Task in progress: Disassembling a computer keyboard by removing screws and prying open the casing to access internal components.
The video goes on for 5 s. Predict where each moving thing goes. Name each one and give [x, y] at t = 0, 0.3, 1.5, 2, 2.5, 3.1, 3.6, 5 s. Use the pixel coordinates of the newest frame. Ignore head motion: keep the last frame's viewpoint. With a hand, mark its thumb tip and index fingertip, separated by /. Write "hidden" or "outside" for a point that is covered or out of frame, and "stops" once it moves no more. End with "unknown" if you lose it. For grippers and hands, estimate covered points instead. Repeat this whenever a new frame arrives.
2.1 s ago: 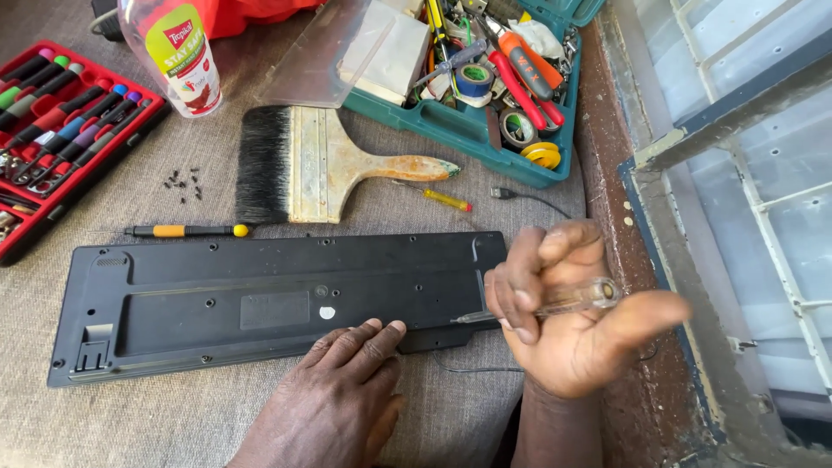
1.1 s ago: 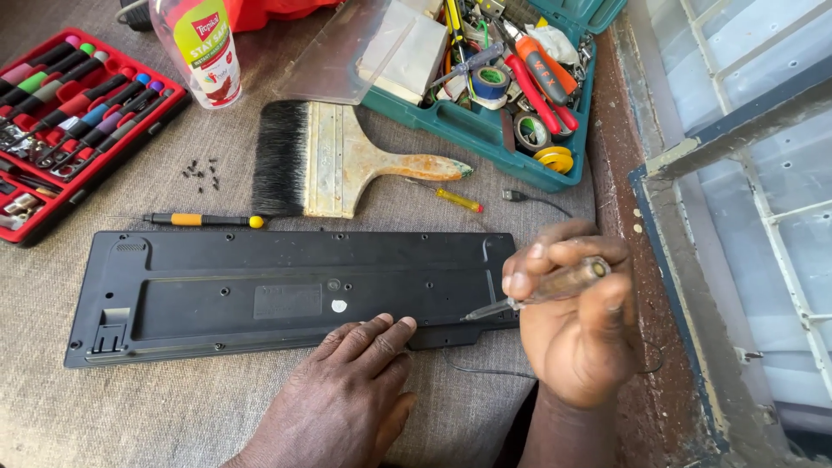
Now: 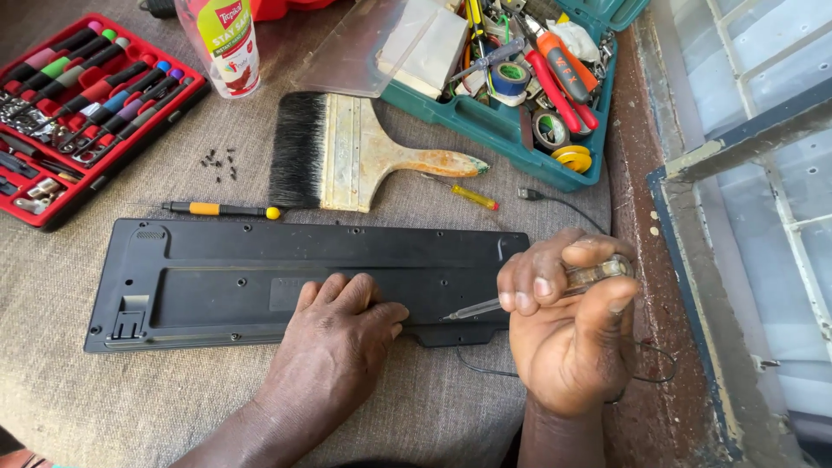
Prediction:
clear-handled tester screwdriver: [546, 290] [537, 289] [511, 294] [508, 290] [507, 307] stops
right hand: [622, 287]/[573, 262] [613, 286]/[562, 260] [526, 298]/[540, 249] [517, 298]/[538, 244] [537, 318]/[554, 287] [521, 339]/[552, 285] [498, 316]/[539, 272] [517, 354]/[553, 274]

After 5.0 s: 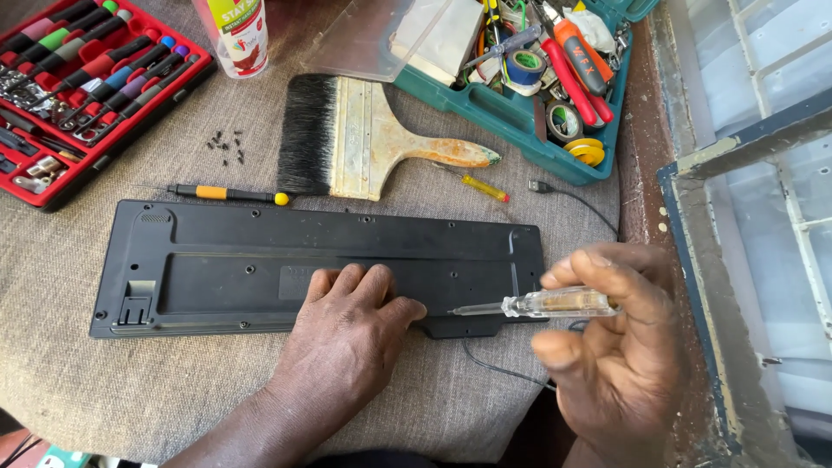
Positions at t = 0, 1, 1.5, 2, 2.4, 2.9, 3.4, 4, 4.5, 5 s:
clear-handled tester screwdriver: [536, 306] [576, 312] [609, 304] [606, 303] [591, 317] [588, 323] [635, 349] [607, 357] [578, 424] [571, 431]
left hand: [405, 319]/[418, 314] [409, 324]/[411, 333] [411, 315]/[408, 331] [414, 315]/[408, 332] [411, 313]/[406, 332] [415, 316]/[419, 320] [414, 319]/[425, 311] stops
right hand: [548, 346]/[585, 266] [596, 330]/[645, 276] [637, 298]/[695, 250] [632, 292]/[691, 253] [605, 320]/[666, 276] [620, 339]/[649, 275] [694, 346]/[732, 316] [626, 342]/[685, 343] [588, 454]/[606, 427] [587, 456]/[616, 459]

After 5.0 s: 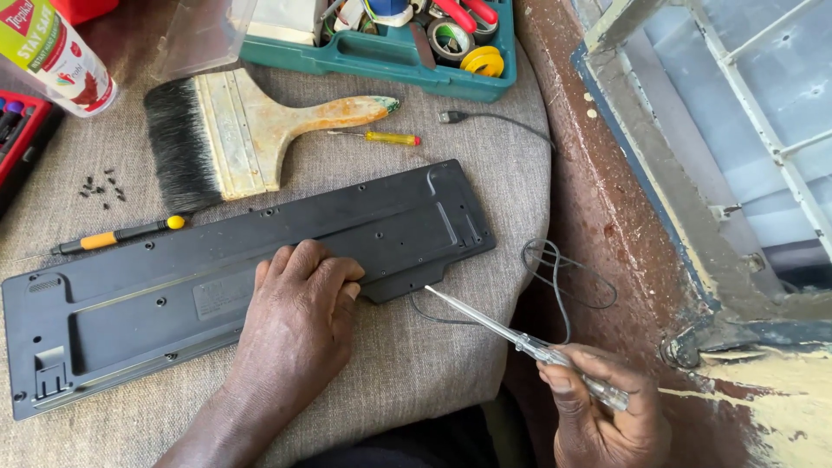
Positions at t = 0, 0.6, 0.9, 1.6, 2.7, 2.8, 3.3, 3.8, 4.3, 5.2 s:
clear-handled tester screwdriver: [533, 348] [532, 350] [521, 351] [527, 350] [501, 352] [500, 354] [507, 352] [519, 357] [530, 327] [545, 317]
left hand: [347, 286]/[357, 285] [346, 287]/[358, 285] [347, 286]/[359, 282] [355, 322]/[336, 213] [355, 310]/[342, 208] [356, 314]/[341, 208] [357, 312]/[348, 214] [351, 299]/[354, 223] stops
right hand: [554, 366]/[582, 360] [553, 365]/[580, 361] [512, 361]/[562, 364] [537, 362]/[575, 359] [526, 390]/[522, 360] [525, 390]/[520, 362] [521, 378]/[523, 356] [542, 379]/[538, 351] [546, 354]/[548, 325] [559, 343]/[554, 310]

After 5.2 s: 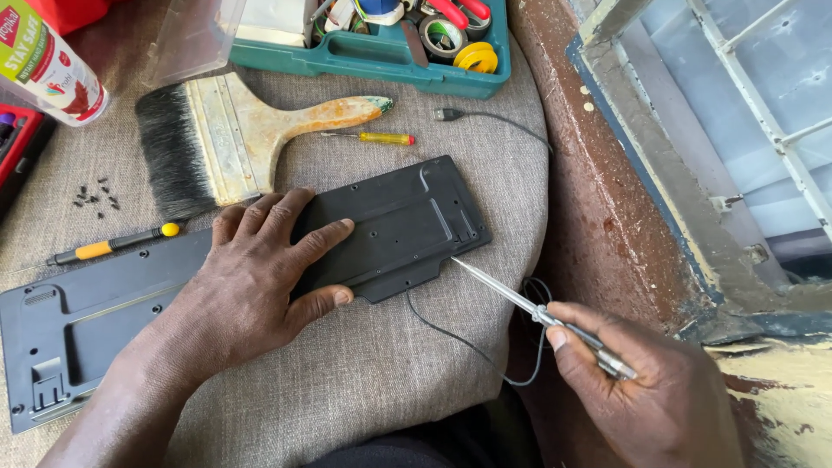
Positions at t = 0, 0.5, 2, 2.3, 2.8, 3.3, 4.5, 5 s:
clear-handled tester screwdriver: [545, 316] [540, 310] [511, 320] [538, 330] [499, 235] [446, 246] [555, 319] [562, 296]
black computer keyboard: [248, 281] [248, 284] [254, 282] [255, 280] [257, 280] [262, 280] [249, 294] [241, 311]
left hand: [347, 299]/[348, 224] [350, 295]/[343, 220] [396, 300]/[343, 214] [392, 300]/[342, 214] [392, 301]/[346, 211] [394, 301]/[347, 214] [383, 324]/[345, 225] [375, 350]/[336, 228]
right hand: [559, 343]/[553, 309] [557, 338]/[546, 302] [522, 361]/[524, 320] [564, 368]/[555, 331] [459, 282]/[481, 295] [426, 282]/[452, 295] [566, 345]/[564, 311] [571, 338]/[586, 311]

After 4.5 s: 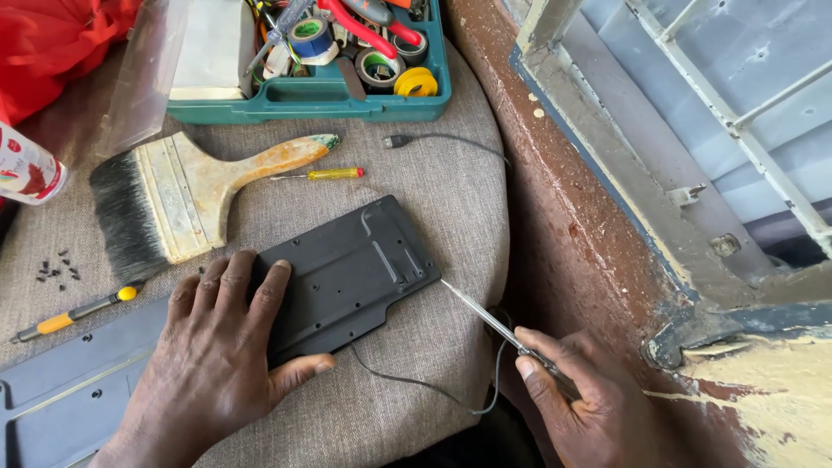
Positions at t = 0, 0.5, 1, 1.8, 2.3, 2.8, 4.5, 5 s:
clear-handled tester screwdriver: [512, 339] [531, 310] [554, 310] [502, 242] [460, 220] [434, 226] hidden hidden
black computer keyboard: [203, 348] [221, 371] stops
left hand: [334, 365]/[284, 270] [333, 390]/[281, 273] [325, 364]/[277, 268] [341, 384]/[281, 275] [337, 386]/[279, 276] [337, 389]/[282, 280] [272, 302]/[281, 279] [249, 284]/[255, 276]
right hand: [525, 365]/[521, 330] [542, 354]/[557, 322] [620, 312]/[596, 303] [504, 258]/[516, 223] [443, 203]/[507, 164] [422, 223]/[454, 203] unknown

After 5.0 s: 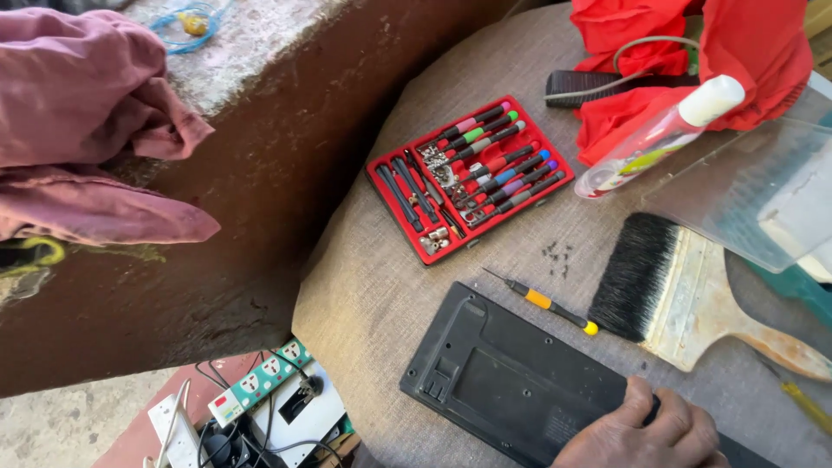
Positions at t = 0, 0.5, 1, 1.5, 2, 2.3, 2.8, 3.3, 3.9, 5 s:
left hand: [704, 450]/[698, 437] outside/[688, 419] outside/[704, 437] stops

